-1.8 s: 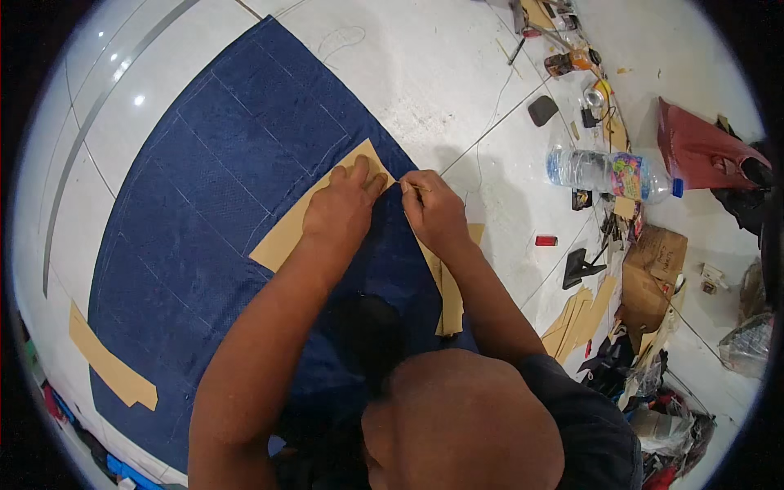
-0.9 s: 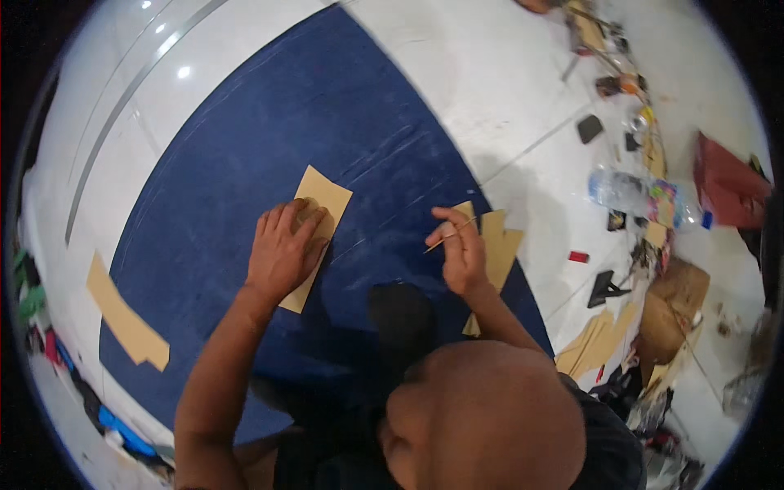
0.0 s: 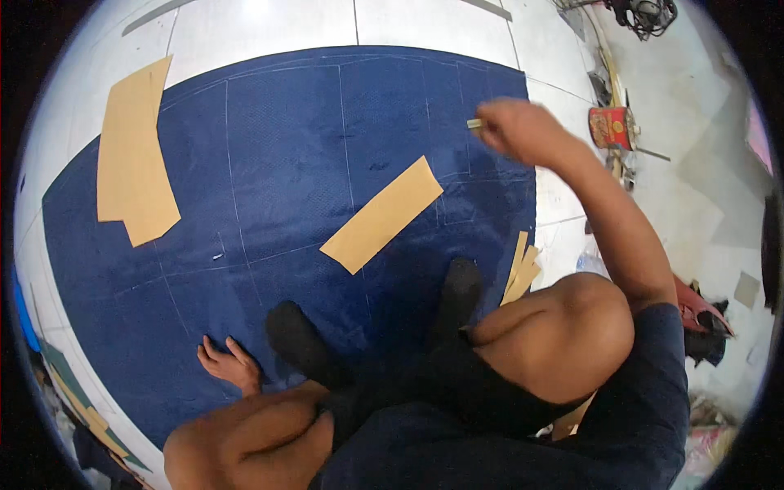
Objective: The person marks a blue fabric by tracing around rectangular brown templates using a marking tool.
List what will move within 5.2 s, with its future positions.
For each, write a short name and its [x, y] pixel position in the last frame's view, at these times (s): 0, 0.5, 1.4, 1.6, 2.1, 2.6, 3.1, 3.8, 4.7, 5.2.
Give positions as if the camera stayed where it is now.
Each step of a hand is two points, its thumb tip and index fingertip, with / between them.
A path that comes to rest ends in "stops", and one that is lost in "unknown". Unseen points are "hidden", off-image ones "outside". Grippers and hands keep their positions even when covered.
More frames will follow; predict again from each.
wide rectangular brown cardboard template: [382, 216] [382, 216] [382, 216] [382, 216] [382, 216] [382, 216] [389, 215] [388, 275] [386, 291] [385, 291]
thin marking stick: [475, 124] [492, 84] [537, 211] [536, 230] [488, 167] [554, 247] [537, 346] [531, 350] [517, 335] [514, 334]
left hand: [226, 334]/[201, 333] [241, 348]/[214, 350] [201, 327]/[180, 325] [198, 337]/[179, 326] [138, 428]/[110, 400] [317, 293]/[321, 264] [342, 243]/[353, 213] [366, 277]/[372, 240] [371, 300]/[364, 254] unknown
right hand: [481, 129]/[484, 118] [486, 89]/[498, 79] [533, 215]/[529, 209] [532, 231]/[529, 226] [492, 178]/[485, 166] [552, 247]/[551, 243] [532, 347]/[535, 347] [524, 349]/[527, 349] [510, 338]/[513, 335] [508, 337]/[512, 334]

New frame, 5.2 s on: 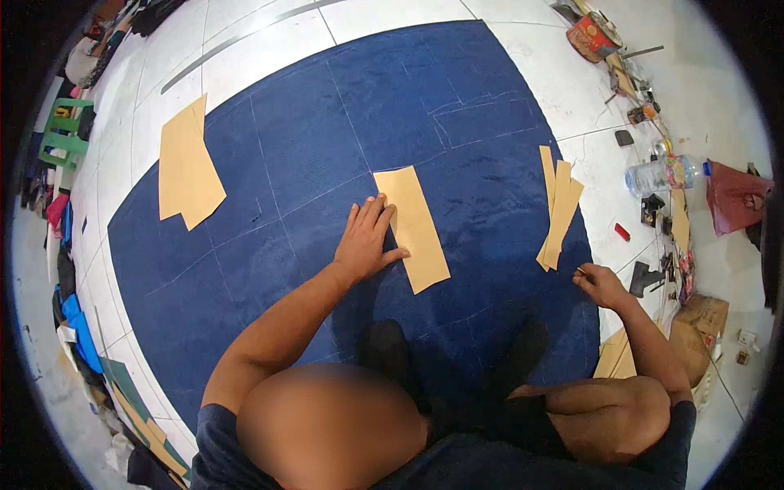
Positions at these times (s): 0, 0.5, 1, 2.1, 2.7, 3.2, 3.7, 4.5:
thin marking stick: [582, 273] [579, 273] [576, 270] [675, 270] [648, 272] [646, 268] [536, 276] hidden
right hand: [576, 277]/[580, 274] [572, 275]/[576, 273] [570, 274]/[574, 270] [676, 281]/[680, 250] [643, 293]/[641, 253] [639, 292]/[637, 251] [533, 280]/[530, 266] [539, 212]/[562, 215]

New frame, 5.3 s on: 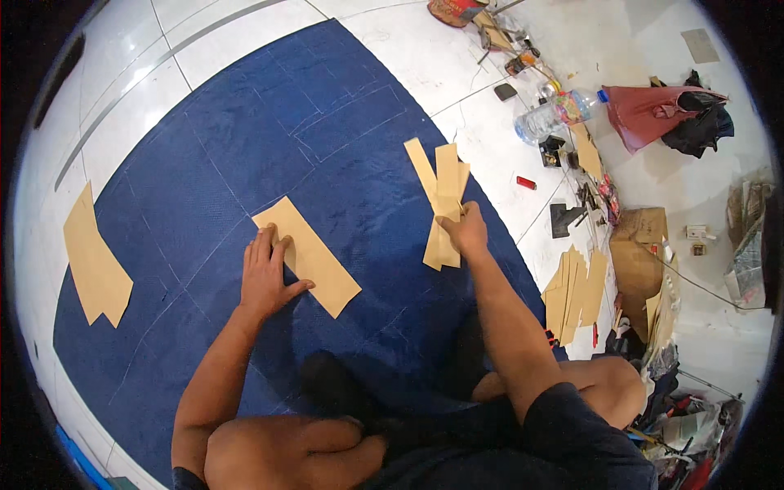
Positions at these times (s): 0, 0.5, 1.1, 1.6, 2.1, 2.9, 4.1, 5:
thin marking stick: hidden hidden [408, 237] [364, 262] [360, 259] [358, 258] hidden hidden
bunch of narrow brown cardboard strips: [445, 202] [501, 274] stops
right hand: [439, 218]/[462, 210] [504, 288]/[517, 273] [400, 236]/[407, 229] [355, 279]/[353, 246] [352, 281]/[350, 245] [351, 281]/[349, 245] [346, 283]/[342, 247] [344, 283]/[342, 247]

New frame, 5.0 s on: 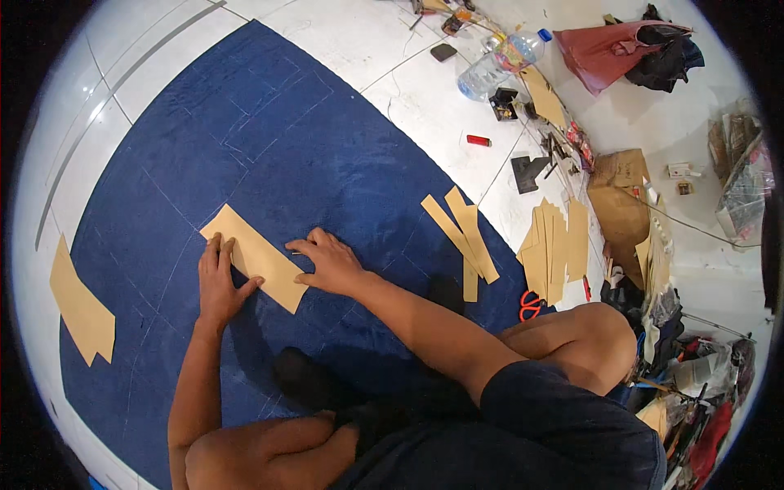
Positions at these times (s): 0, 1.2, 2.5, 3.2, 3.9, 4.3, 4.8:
wide rectangular brown cardboard template: [256, 257] [261, 256] [264, 254] [268, 255] [275, 253] stops
thin marking stick: hidden [308, 249] [311, 245] [316, 233] [223, 212] stops
left hand: [255, 278]/[228, 235] [261, 275]/[233, 234] [267, 274]/[236, 233] [271, 275]/[241, 225] [268, 262]/[245, 222] [265, 257]/[244, 219] [272, 267]/[244, 223]
right hand: [299, 277]/[290, 242] [305, 275]/[296, 240] [308, 273]/[300, 237] [303, 234]/[308, 225] [216, 213]/[217, 210] [216, 215]/[217, 211] [223, 209]/[224, 205]

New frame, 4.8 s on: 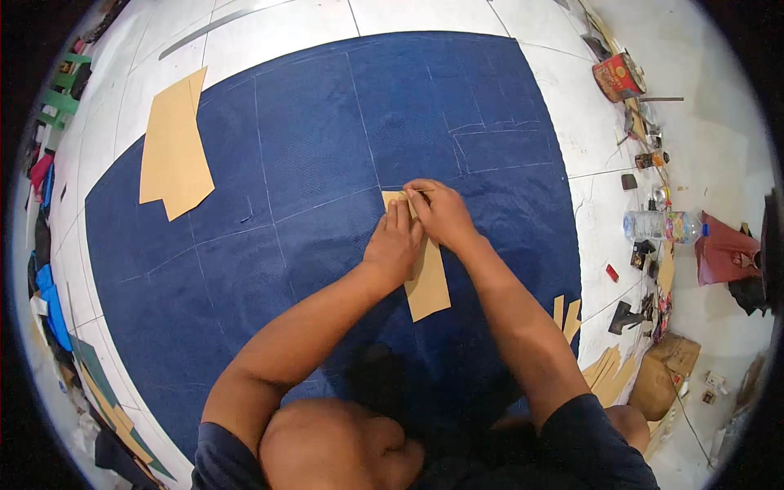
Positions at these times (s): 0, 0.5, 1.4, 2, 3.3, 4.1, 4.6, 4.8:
thin marking stick: [414, 192] [424, 189] [438, 190] [444, 255] [428, 315] [424, 319] [434, 313] [440, 309]
left hand: [408, 261]/[415, 208] [408, 259]/[419, 207] [409, 269]/[424, 206] [405, 270]/[421, 205] [402, 266]/[420, 207] [408, 295]/[432, 227] stops
right hand: [414, 186]/[412, 182] [423, 185]/[421, 183] [440, 187]/[436, 184] [445, 260]/[443, 249] [428, 317]/[425, 308] [425, 318]/[425, 311] [435, 313]/[433, 307] [438, 311]/[436, 306]

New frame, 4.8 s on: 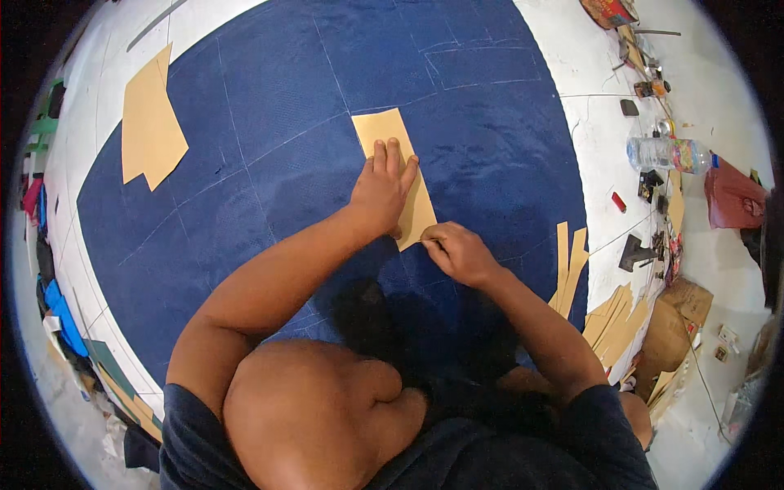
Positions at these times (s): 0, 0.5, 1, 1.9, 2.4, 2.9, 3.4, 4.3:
wide rectangular brown cardboard template: [396, 179] [394, 179] [394, 178] [397, 179] [446, 174] [441, 171] stops
thin marking stick: [429, 240] [438, 237] [446, 234] [471, 212] stops
left hand: [393, 228]/[412, 152] [412, 217]/[410, 151] [411, 217]/[409, 152] [410, 209]/[407, 151] [424, 188]/[426, 150] [424, 175]/[412, 132] stops

